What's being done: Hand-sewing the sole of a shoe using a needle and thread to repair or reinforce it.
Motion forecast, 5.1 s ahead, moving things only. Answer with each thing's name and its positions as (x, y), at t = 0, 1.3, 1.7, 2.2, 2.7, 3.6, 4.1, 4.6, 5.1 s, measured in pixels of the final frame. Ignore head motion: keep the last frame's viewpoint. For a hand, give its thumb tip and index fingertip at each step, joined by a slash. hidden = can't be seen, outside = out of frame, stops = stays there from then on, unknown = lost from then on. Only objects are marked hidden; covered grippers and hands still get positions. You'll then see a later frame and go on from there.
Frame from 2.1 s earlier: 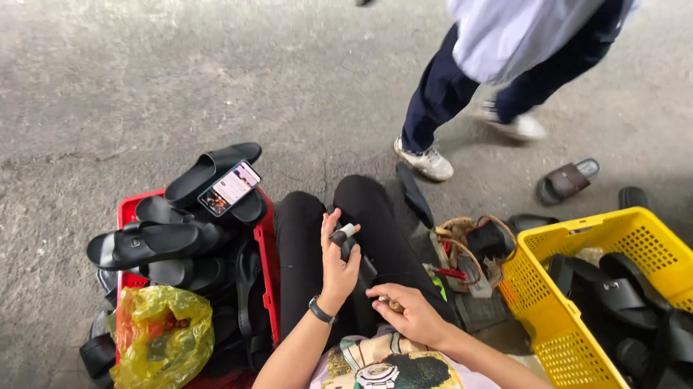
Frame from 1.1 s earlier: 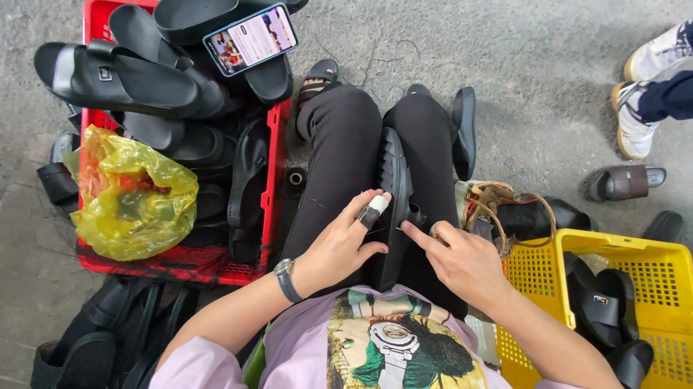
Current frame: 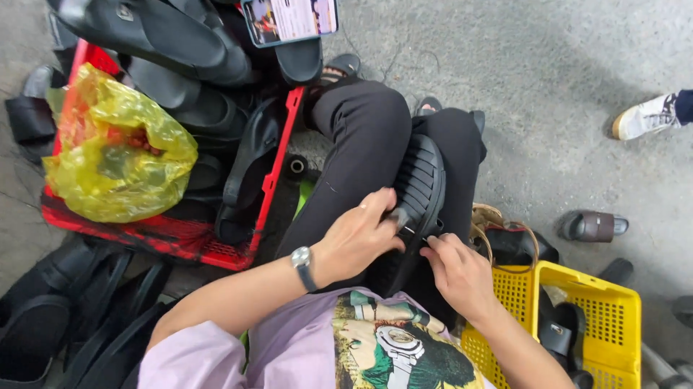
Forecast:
black slide sandal with ridged sole: (414, 211) (452, 204) (448, 210) (464, 188) (450, 200) (430, 187) (462, 181) (445, 194) (451, 187)
sewing awl with wooden handle: (429, 242) (601, 231) (457, 286) (456, 239) (456, 235) (440, 227) (454, 245) (511, 224) (457, 250)
thin black thread: (398, 225) (465, 235) (427, 225) (415, 169) (368, 194) (337, 214) (367, 209) (467, 215) (435, 167)
left hand: (411, 251)/(389, 226) (418, 259)/(400, 256) (437, 236)/(430, 245) (404, 110)/(403, 123) (419, 238)/(420, 195) (407, 226)/(407, 218) (431, 232)/(408, 247) (417, 252)/(385, 233) (434, 96)/(445, 132)
right hand: (424, 252)/(430, 242) (590, 238)/(592, 226) (443, 279)/(440, 259) (454, 249)/(447, 220) (458, 247)/(438, 225) (431, 242)/(433, 223) (459, 255)/(455, 244) (504, 243)/(507, 220) (444, 234)/(432, 226)

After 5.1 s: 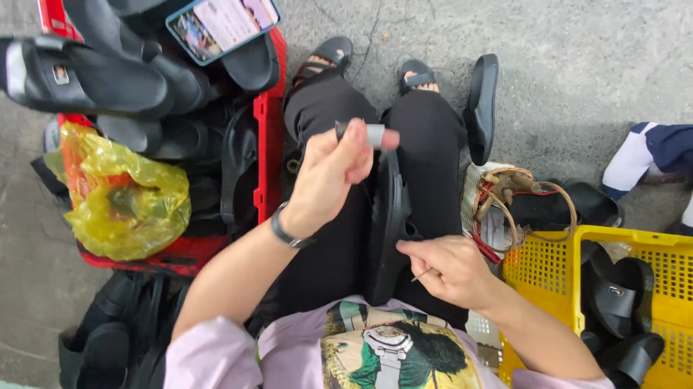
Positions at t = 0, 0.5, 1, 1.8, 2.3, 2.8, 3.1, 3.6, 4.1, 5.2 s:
sewing awl with wooden handle: (429, 271) (427, 247) (414, 246) (432, 261) (436, 256) (428, 259) (448, 279) (481, 292) (444, 267) (436, 248)
thin black thread: (370, 200) (313, 202) (360, 241) (318, 246) (310, 248) (359, 237) (438, 216) (439, 276) (358, 209) (314, 222)
left hand: (352, 117)/(378, 154) (384, 252)/(372, 212) (382, 266)/(361, 260) (392, 275)/(373, 288) (386, 266)/(370, 268) (374, 256)/(392, 263) (366, 171)/(378, 202) (334, 210)/(346, 227) (357, 223)/(380, 243) (388, 261)/(379, 212)
right hand: (415, 252)/(399, 247) (431, 254)/(401, 238) (408, 252)/(406, 241) (442, 269)/(434, 262) (423, 281)/(428, 223) (424, 276)/(423, 234) (428, 264)/(415, 259) (476, 286)/(466, 276) (435, 274)/(442, 238) (434, 254)/(401, 239)

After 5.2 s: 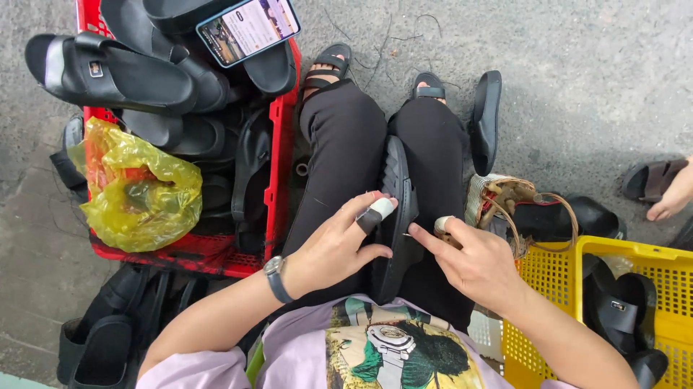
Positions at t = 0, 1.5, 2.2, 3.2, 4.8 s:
black slide sandal with ridged sole: (396, 218) (399, 207) (400, 210) (398, 209) (404, 202)
sewing awl with wooden handle: (442, 238) (458, 255) (434, 241) (438, 228) (607, 171)
thin black thread: (327, 207) (327, 227) (378, 223) (338, 191) (440, 222)
left hand: (396, 248)/(390, 200) (403, 245)/(382, 262) (391, 243)/(373, 248) (394, 233)/(386, 191) (399, 254)/(363, 238)
right hand: (440, 244)/(409, 229) (462, 267)/(440, 250) (426, 265)/(428, 216) (441, 236)/(412, 219) (596, 191)/(594, 182)

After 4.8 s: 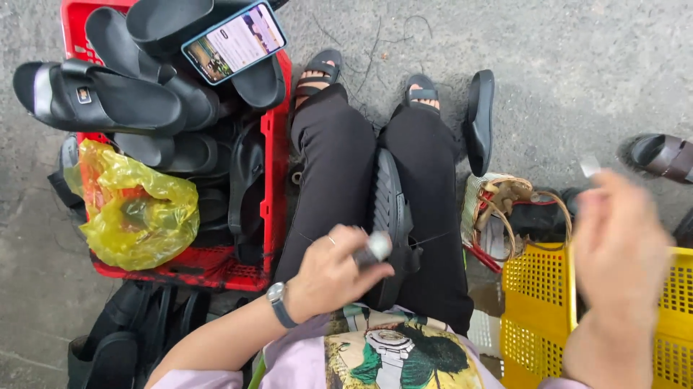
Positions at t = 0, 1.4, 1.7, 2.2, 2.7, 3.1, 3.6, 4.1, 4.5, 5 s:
black slide sandal with ridged sole: (392, 225) (387, 232) (382, 222) (390, 214) (394, 217) (389, 221) (387, 226) (387, 205) (388, 214) (383, 201)
sewing awl with wooden handle: (596, 184) (405, 238) (411, 240) (452, 246) (432, 242) (542, 205) (446, 261) (437, 219) (416, 221) (414, 222)
thin black thread: (431, 239) (310, 222) (367, 233) (322, 229) (329, 230) (443, 229) (397, 195) (362, 191) (313, 188) (290, 211)
left hand: (391, 273)/(355, 258) (390, 250)/(372, 211) (367, 261)/(375, 255) (394, 244)/(391, 254) (408, 260)/(387, 273) (386, 264)/(351, 257) (389, 160)/(399, 197) (351, 180)/(347, 151) (393, 225)/(381, 186) (367, 227)/(375, 217)
right hand: (586, 204)/(583, 195) (410, 237)/(407, 233) (407, 250)/(409, 231) (472, 262)/(441, 246) (436, 249)/(427, 238) (551, 204)/(546, 192) (424, 248)/(410, 242) (436, 227)/(405, 208) (419, 228)/(403, 211) (411, 230)/(407, 213)

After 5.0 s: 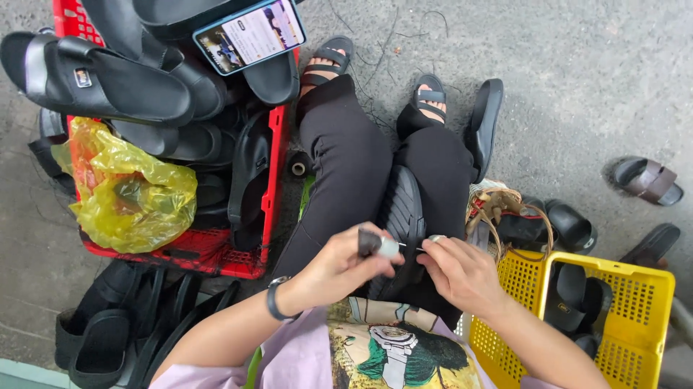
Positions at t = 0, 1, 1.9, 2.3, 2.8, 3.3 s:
black slide sandal with ridged sole: (402, 231) (410, 234) (417, 228) (408, 234) (407, 228) (411, 236)
sewing awl with wooden handle: (427, 251) (565, 283) (457, 246) (455, 245) (429, 243) (501, 250)
thin black thread: (314, 238) (458, 252) (391, 195) (341, 198) (387, 239) (335, 233)
left hand: (388, 260)/(396, 251) (405, 267)/(393, 259) (386, 155)/(370, 169) (408, 250)/(405, 212) (406, 274)/(391, 267) (415, 253)/(412, 219)
right hand: (422, 256)/(422, 242) (607, 270)/(578, 275) (452, 254)/(434, 233) (455, 253)/(426, 234) (423, 254)/(426, 239) (494, 261)/(466, 235)

